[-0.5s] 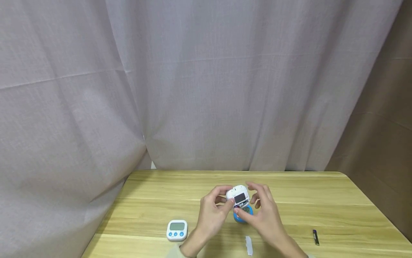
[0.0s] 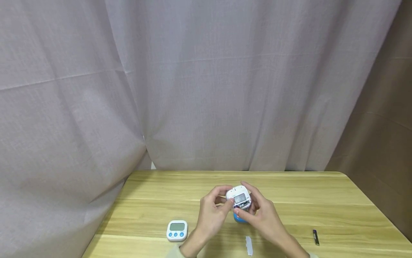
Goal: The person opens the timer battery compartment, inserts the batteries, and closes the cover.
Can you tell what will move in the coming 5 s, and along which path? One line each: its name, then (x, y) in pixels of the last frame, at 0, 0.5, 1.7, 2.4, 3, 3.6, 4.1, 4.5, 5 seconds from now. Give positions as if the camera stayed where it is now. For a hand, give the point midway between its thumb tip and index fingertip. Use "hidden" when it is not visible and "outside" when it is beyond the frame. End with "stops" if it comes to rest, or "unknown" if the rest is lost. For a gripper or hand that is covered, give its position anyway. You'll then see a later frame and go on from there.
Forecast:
white battery cover: (248, 245) (248, 245) (248, 245) (248, 245) (248, 245) (249, 245) (248, 245) (246, 238) (244, 234)
right hand: (244, 195) (244, 194) (245, 193) (247, 218) (250, 231) (255, 243) (256, 244) (256, 242) (250, 236)

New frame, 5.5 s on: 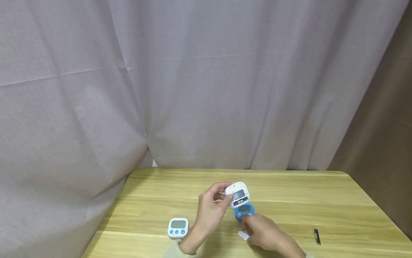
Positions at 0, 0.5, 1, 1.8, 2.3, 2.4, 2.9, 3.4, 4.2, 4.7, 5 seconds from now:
white battery cover: (244, 236) (245, 240) (246, 244) (243, 229) (240, 218) (241, 218) (242, 214) (242, 211) (243, 204) stops
right hand: (253, 235) (257, 241) (259, 244) (250, 232) (247, 219) (246, 217) (245, 205) (247, 208) (251, 204) (251, 199) (249, 197)

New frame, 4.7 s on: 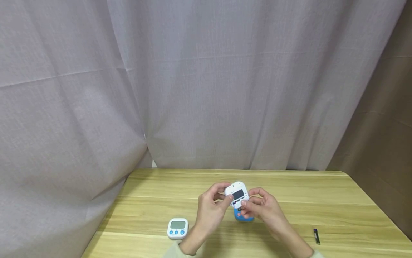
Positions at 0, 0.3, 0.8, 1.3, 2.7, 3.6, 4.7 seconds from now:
white digital timer with blue buttons: (237, 194) (237, 194) (238, 194) (238, 193) (235, 193) (231, 194) (220, 200)
left hand: (239, 190) (239, 191) (239, 190) (239, 190) (243, 191) (241, 191) (223, 192)
right hand: (250, 199) (248, 198) (248, 195) (249, 192) (247, 192) (241, 197) (229, 197)

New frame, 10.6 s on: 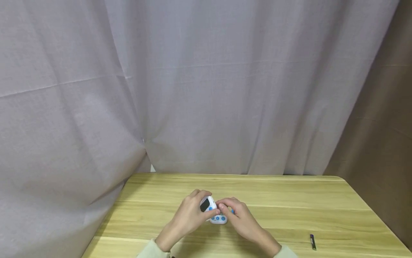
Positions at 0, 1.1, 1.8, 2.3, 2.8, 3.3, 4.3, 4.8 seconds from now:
white digital timer with blue buttons: (208, 206) (222, 197) (224, 195) (227, 193) stops
left hand: (222, 202) (232, 192) (233, 189) (232, 191) (230, 191) (230, 191) (231, 192) (232, 194)
right hand: (223, 204) (230, 199) (233, 198) (237, 193) stops

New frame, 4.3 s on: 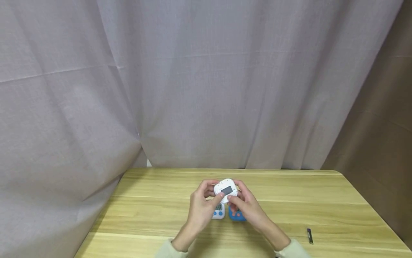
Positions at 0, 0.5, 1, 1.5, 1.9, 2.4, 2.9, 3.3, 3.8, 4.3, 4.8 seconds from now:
white battery cover: (229, 199) (229, 200) (228, 200) (228, 197) (228, 196) (233, 201) (237, 212) (243, 223) (252, 231) (255, 243) (256, 246)
right hand: (234, 189) (234, 191) (234, 190) (234, 190) (235, 189) (240, 198) (245, 211) (250, 221) (258, 227) (262, 238) (262, 242)

